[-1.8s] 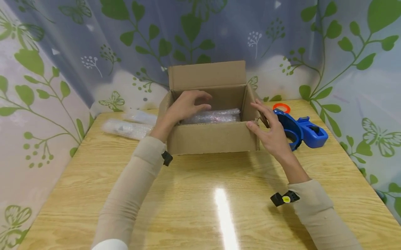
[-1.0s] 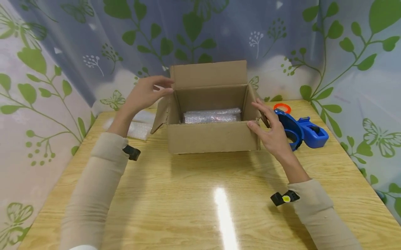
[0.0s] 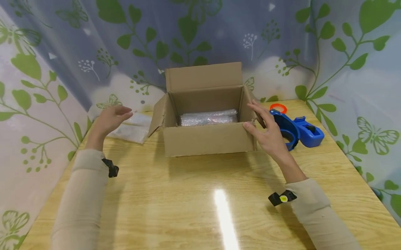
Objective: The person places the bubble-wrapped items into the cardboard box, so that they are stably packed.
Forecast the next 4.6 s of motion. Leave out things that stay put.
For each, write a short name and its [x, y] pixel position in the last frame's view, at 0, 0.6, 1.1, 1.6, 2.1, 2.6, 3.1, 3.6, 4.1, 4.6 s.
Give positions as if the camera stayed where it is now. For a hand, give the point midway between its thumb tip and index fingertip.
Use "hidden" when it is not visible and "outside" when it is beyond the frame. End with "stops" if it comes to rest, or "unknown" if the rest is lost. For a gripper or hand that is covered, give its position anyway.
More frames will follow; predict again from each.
wide bubble-wrapped packet: [127, 132] [128, 132] [127, 137] [128, 137] [132, 139] [129, 129] [120, 106] [138, 90] [170, 81] [203, 88]
left hand: [136, 112] [130, 126] [130, 130] [129, 136] [130, 141] [126, 134] [120, 112] [136, 98] [164, 90] [194, 94]

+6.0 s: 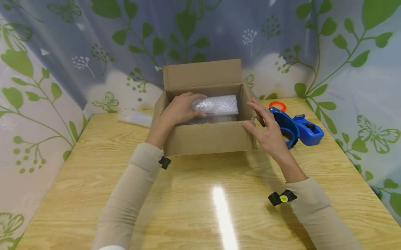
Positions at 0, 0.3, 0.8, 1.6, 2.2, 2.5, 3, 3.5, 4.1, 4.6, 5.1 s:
wide bubble-wrapped packet: [212, 106] [211, 107] [208, 110] [204, 108] stops
slim bubble-wrapped packet: [137, 118] [137, 118] [137, 118] [137, 118] [137, 118] [137, 118] [136, 119] [139, 127] [140, 128] [141, 125] [126, 103]
left hand: [206, 108] [206, 109] [206, 108] [175, 83] [143, 103] [143, 116] [142, 125] [142, 125] [145, 130] [141, 127] [127, 111]

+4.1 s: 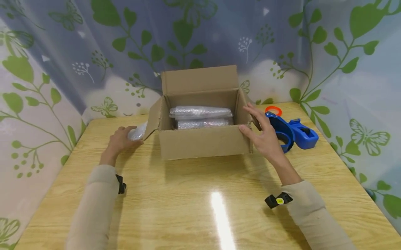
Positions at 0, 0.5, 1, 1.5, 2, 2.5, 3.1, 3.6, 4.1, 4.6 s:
slim bubble-wrapped packet: [140, 131] [139, 128] [126, 107] [132, 87] [159, 81] [192, 93] [210, 107] [209, 113] [209, 118] [206, 121]
left hand: [143, 134] [140, 131] [125, 115] [130, 97] [154, 92] [185, 100] [200, 110] [200, 114] stops

